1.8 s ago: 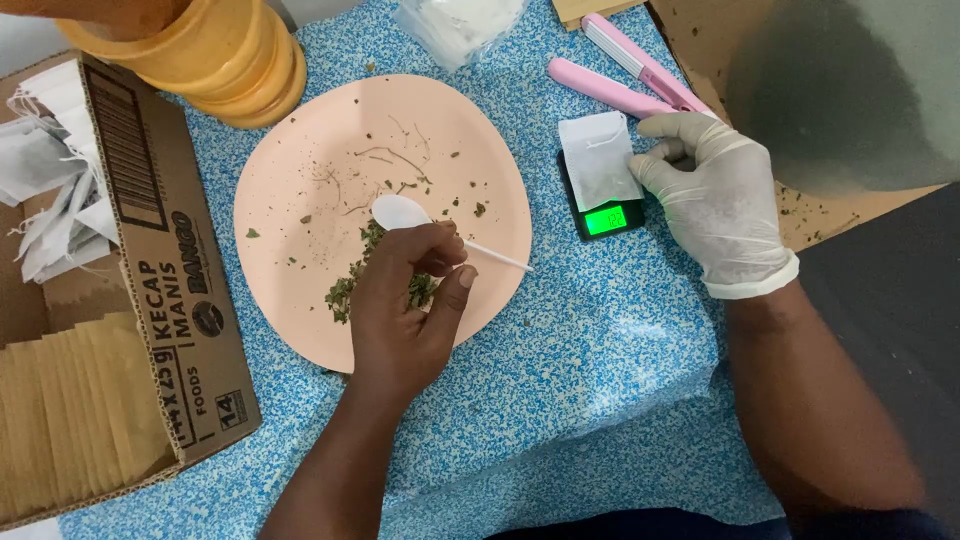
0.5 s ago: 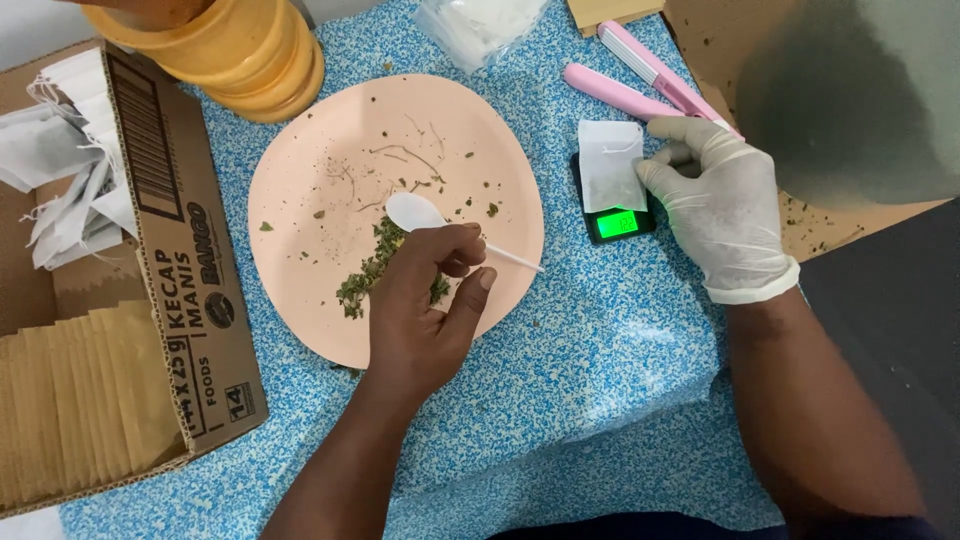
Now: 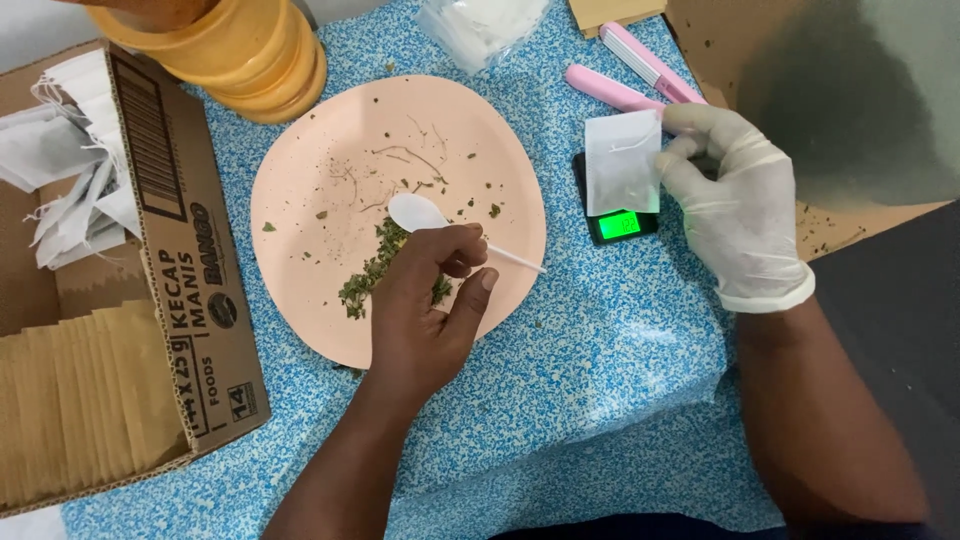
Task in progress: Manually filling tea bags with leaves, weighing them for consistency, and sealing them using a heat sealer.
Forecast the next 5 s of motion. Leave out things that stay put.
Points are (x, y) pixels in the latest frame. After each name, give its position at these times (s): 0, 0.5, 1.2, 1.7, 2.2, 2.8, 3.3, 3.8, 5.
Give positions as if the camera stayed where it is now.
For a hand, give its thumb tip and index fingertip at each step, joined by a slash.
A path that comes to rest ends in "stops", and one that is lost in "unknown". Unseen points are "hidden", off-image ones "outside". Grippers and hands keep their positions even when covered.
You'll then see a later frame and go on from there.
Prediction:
white tea bag: (622, 162) (618, 166) (456, 244) (412, 223) (415, 224) (417, 226) (423, 229) (426, 228) (481, 253)
left hand: (487, 272)/(484, 248) (486, 271)/(486, 246) (453, 255)/(448, 238) (404, 235)/(394, 221) (408, 239)/(396, 211) (409, 239)/(399, 213) (415, 241)/(403, 218) (418, 242)/(406, 220) (467, 262)/(462, 241)
right hand: (658, 157)/(649, 111) (660, 170)/(680, 125) (643, 187)/(626, 168) (641, 180)/(618, 146) (636, 181)/(617, 146) (637, 180)/(616, 145) (665, 169)/(662, 114) (655, 207)/(646, 131) (606, 226)/(596, 192)

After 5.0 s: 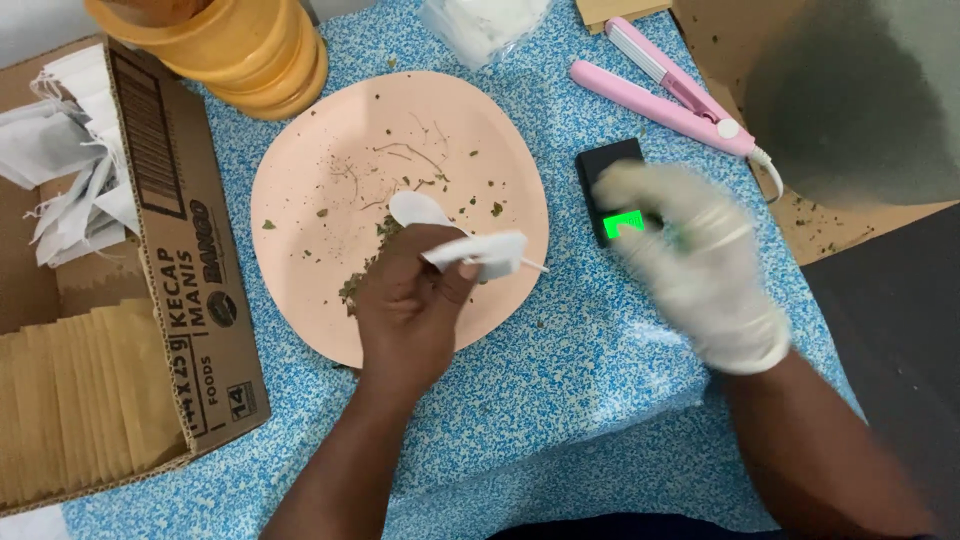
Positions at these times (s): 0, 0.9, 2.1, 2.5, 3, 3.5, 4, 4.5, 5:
white tea bag: (482, 253) (650, 148) (620, 159) stops
right hand: (609, 226)/(599, 192) (662, 170)/(678, 150) (671, 144)/(663, 114) (681, 139)/(670, 115) (680, 137)/(673, 114) (680, 139)/(671, 114) (681, 140)/(672, 117) (677, 143)/(667, 115) (660, 156)/(660, 125)

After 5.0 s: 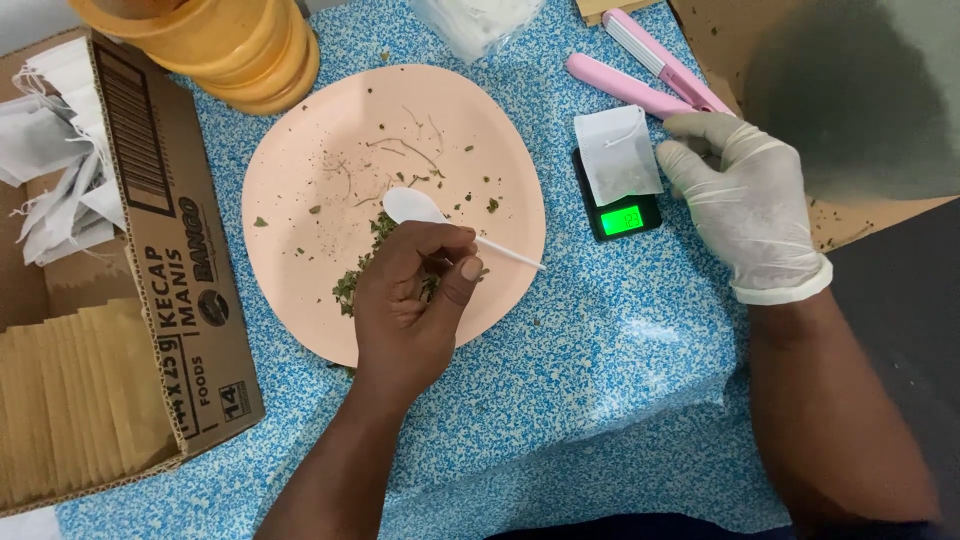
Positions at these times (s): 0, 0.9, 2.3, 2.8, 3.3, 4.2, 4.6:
white tea bag: (618, 154) (608, 138) (289, 185) (285, 194) stops
white plastic spoon: (453, 228) (453, 228) (458, 193) (441, 187) (439, 177) (423, 190) (435, 177)
left hand: (471, 262)/(470, 239) (467, 261)/(469, 238) (278, 199)/(300, 207) (261, 196)/(275, 193) (254, 200)/(269, 195) stops
right hand: (659, 150)/(659, 119) (656, 153)/(650, 104) (500, 207)/(496, 199) (478, 193)/(475, 183) (466, 173)/(462, 160) (451, 181)/(433, 177) (470, 175)/(452, 167)

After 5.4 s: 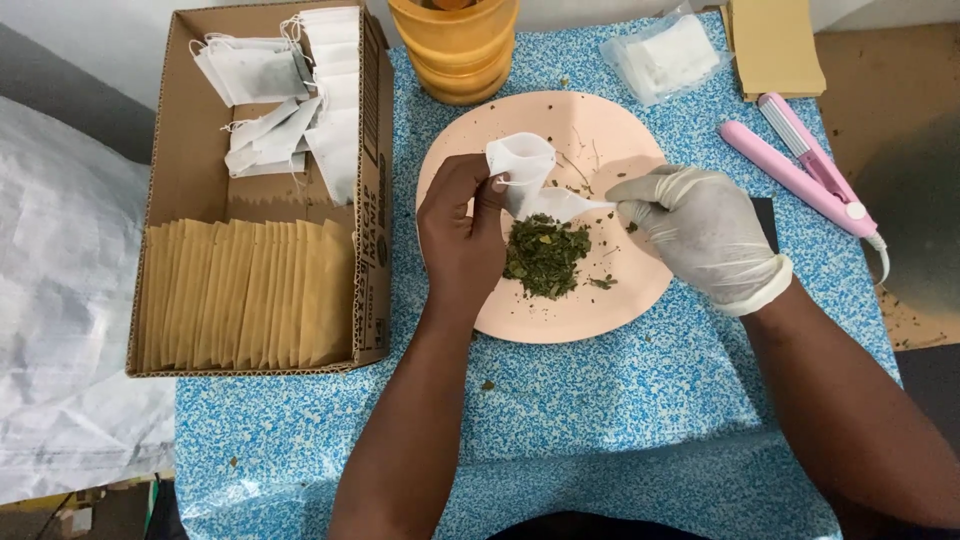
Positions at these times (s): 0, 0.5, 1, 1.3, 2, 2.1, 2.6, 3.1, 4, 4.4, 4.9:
white tea bag: (521, 168) (529, 177) (557, 193) (556, 193) (560, 194) (562, 194) (561, 195) (561, 196) (552, 182) (551, 182) (537, 180)
white plastic spoon: (591, 206) (629, 185) (639, 143) (638, 140) (640, 150) (635, 152) (635, 154) (633, 157) (620, 213) (623, 222) (623, 222)
left hand: (494, 170)/(507, 171) (501, 183)/(515, 181) (522, 199)/(531, 197) (523, 198)/(534, 191) (529, 199)/(537, 186) (529, 198)/(539, 192) (530, 198)/(540, 190) (531, 198)/(537, 189) (527, 184)/(534, 187) (527, 183)/(533, 189) (535, 186)/(518, 188)
right hand: (622, 208)/(606, 199) (669, 194)/(652, 180) (673, 152)/(667, 145) (670, 149)/(664, 137) (668, 156)/(661, 144) (664, 162)/(655, 145) (660, 168)/(657, 144) (660, 170)/(657, 153) (654, 230)/(649, 216) (719, 210)/(707, 191) (793, 227)/(770, 219)

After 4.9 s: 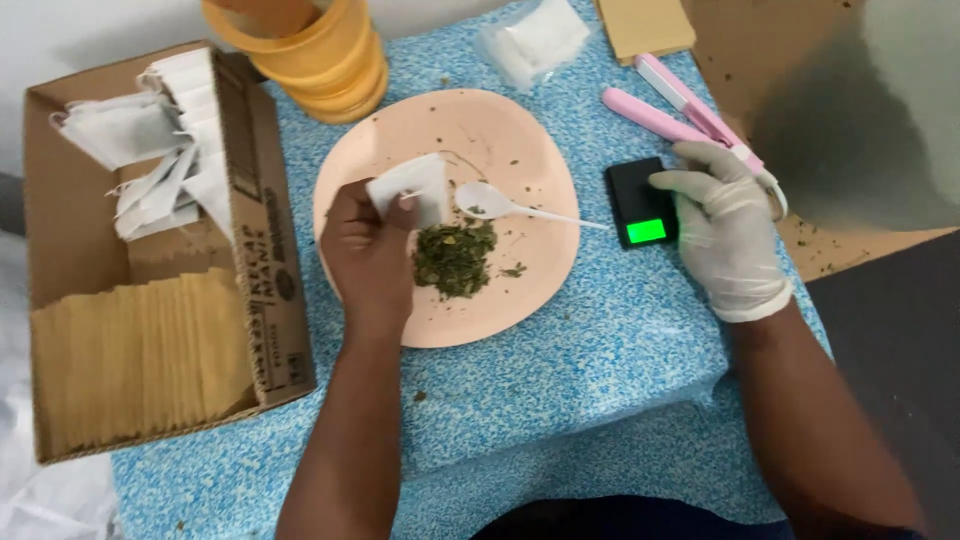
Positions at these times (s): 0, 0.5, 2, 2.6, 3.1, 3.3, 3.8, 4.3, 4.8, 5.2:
white tea bag: (413, 191) (406, 194) (408, 196) (410, 197) (484, 236) (533, 260) (549, 258) (608, 196) (649, 175) (649, 177)
left hand: (411, 197)/(397, 202) (398, 198)/(390, 181) (407, 201)/(389, 181) (411, 200)/(394, 181) (484, 241)/(467, 219) (528, 260)/(516, 233) (538, 270)/(532, 230) (519, 247)/(497, 200) (509, 241)/(488, 198) (508, 243)/(490, 200)
right hand: (677, 186)/(653, 183) (669, 191)/(651, 161) (680, 223)/(671, 172) (682, 223)/(666, 174) (675, 199)/(667, 174) (594, 258)/(571, 228) (577, 270)/(565, 249) (637, 213)/(625, 192) (675, 181)/(673, 168) (671, 184)/(673, 166)

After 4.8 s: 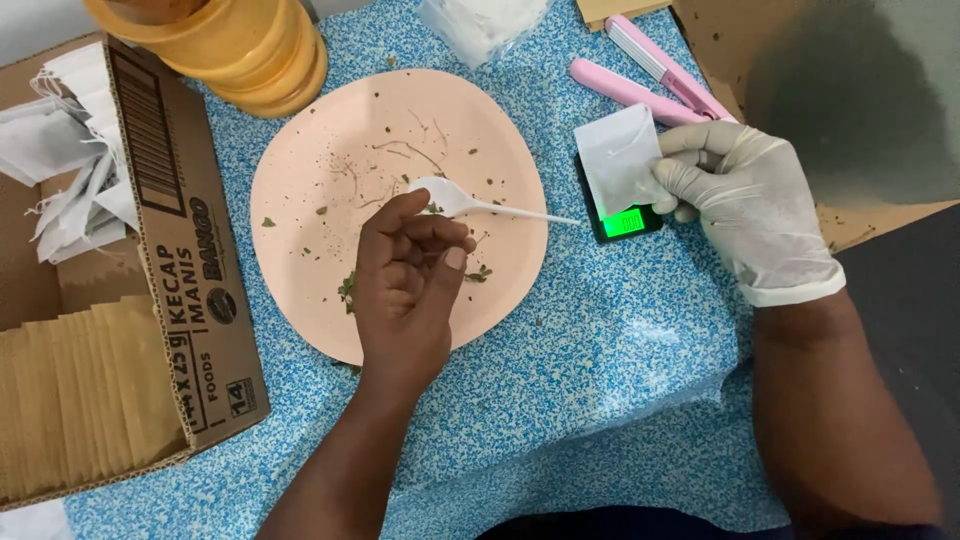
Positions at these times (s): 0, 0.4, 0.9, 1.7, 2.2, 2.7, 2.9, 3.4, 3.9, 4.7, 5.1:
white tea bag: (621, 159) (621, 160) (621, 164) (621, 164) (621, 164) (621, 164) (621, 164) (621, 164) (621, 164) (612, 157) (485, 230)
left hand: (453, 250)/(424, 202) (453, 252)/(427, 204) (454, 251)/(426, 204) (453, 254)/(427, 203) (453, 252)/(427, 203) (454, 254)/(426, 202) (454, 254)/(426, 203) (454, 254)/(427, 203) (453, 253)/(427, 204) (456, 254)/(432, 204) (475, 276)/(472, 204)
right hand: (650, 165)/(648, 150) (646, 168)/(648, 147) (674, 141)/(666, 129) (679, 139)/(667, 133) (679, 139)/(666, 136) (678, 139)/(664, 138) (678, 137)/(665, 139) (675, 139)/(664, 138) (664, 149)/(658, 136) (641, 184)/(659, 129) (541, 277)/(550, 209)

